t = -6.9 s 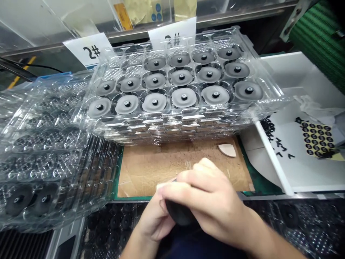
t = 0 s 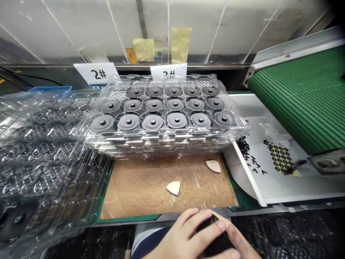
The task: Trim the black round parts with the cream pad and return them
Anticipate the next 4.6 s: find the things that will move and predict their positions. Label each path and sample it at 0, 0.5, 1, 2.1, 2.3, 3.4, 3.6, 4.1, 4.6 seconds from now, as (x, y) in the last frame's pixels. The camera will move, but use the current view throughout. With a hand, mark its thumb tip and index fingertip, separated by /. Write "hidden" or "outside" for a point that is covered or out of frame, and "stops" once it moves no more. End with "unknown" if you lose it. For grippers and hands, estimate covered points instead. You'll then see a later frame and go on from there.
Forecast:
black round plastic part: (213, 237) (157, 196) (150, 186) (166, 208) (167, 211) (170, 194) (169, 206) (172, 213) (167, 206)
cream triangular pad: (174, 188) (174, 188) (176, 175) (165, 185) (165, 187) (167, 199) (163, 190) (168, 198) (187, 177)
left hand: (210, 255)/(232, 243) (153, 203)/(156, 185) (142, 190)/(148, 175) (159, 209)/(171, 192) (159, 209)/(172, 192) (169, 200)/(170, 182) (170, 201)/(171, 185) (173, 211)/(179, 192) (156, 202)/(172, 188)
right hand: (220, 217)/(197, 210) (178, 189)/(177, 181) (173, 177)/(169, 171) (166, 185)/(157, 189) (167, 193)/(153, 198) (173, 201)/(163, 197) (170, 196)/(161, 195) (181, 203)/(165, 208) (187, 175)/(181, 169)

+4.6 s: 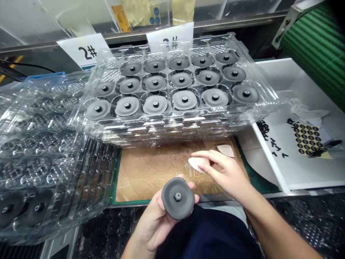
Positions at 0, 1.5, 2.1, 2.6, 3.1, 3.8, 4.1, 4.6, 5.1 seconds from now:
black round plastic part: (178, 198) (172, 191) (178, 190) (188, 206) (205, 244) (209, 168) (204, 166) (195, 173) (175, 211)
cream triangular pad: (198, 163) (191, 176) (174, 211) (207, 207) (193, 214) (233, 163) (215, 176) (207, 167) hidden
left hand: (165, 196)/(182, 177) (162, 200)/(166, 172) (171, 200)/(172, 176) (178, 223)/(182, 180) (199, 216)/(204, 209) (206, 169)/(207, 157) (207, 168)/(202, 155) (193, 182)/(193, 158) (175, 210)/(178, 183)
right hand: (198, 162)/(191, 155) (191, 173)/(183, 172) (184, 214)/(165, 207) (210, 208)/(195, 204) (201, 218)/(186, 222) (227, 163)/(219, 155) (211, 168)/(199, 169) (212, 169)/(199, 164) (174, 190)/(158, 197)

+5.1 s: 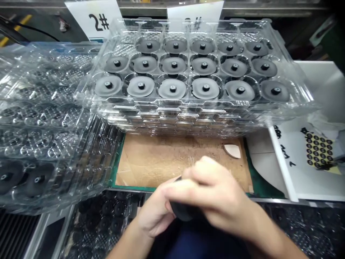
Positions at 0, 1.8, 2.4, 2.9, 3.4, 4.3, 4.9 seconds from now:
black round plastic part: (184, 204) (208, 205) (211, 213) (208, 210) (202, 206) (187, 186) (191, 190)
cream triangular pad: hidden (204, 169) (212, 203) (215, 188) (202, 183) (182, 176) (199, 166)
left hand: (186, 202)/(188, 176) (211, 219)/(212, 181) (212, 209)/(217, 186) (204, 218)/(215, 193) (200, 196)/(203, 172) (185, 182)/(187, 168) (179, 196)/(191, 169)
right hand: (189, 183)/(169, 187) (224, 178)/(203, 175) (237, 207)/(215, 199) (219, 190)/(196, 192) (212, 201)/(186, 206) (190, 182)/(173, 175) (210, 168)/(195, 163)

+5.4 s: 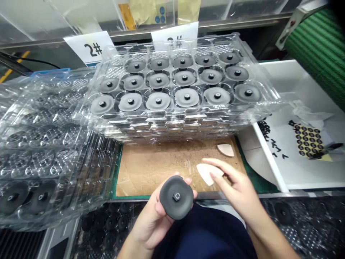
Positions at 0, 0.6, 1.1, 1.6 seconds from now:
black round plastic part: (177, 197) (177, 198) (170, 189) (185, 189)
cream triangular pad: (209, 173) (182, 178) (194, 169) (194, 168)
left hand: (162, 205)/(178, 175) (165, 210)/(178, 176) (151, 186)/(175, 170) (187, 206)/(167, 169)
right hand: (207, 175)/(198, 166) (192, 178)/(176, 177) (201, 171)/(193, 168) (202, 180)/(197, 176)

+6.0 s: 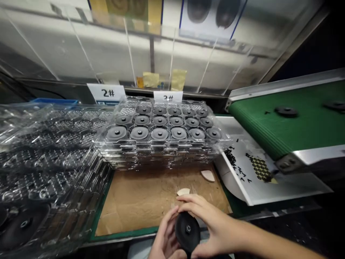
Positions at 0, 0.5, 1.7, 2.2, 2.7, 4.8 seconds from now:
black round plastic part: (188, 231) (176, 200) (169, 188) (189, 205) (194, 213) hidden
left hand: (178, 244)/(177, 206) (170, 200)/(172, 191) (164, 198)/(160, 181) (174, 186)/(194, 194) (179, 187)/(199, 201) unknown
right hand: outside/(175, 213) (177, 218)/(175, 191) (185, 196)/(181, 186) (192, 233)/(191, 182) (194, 236)/(194, 193) (276, 109)/(278, 99)

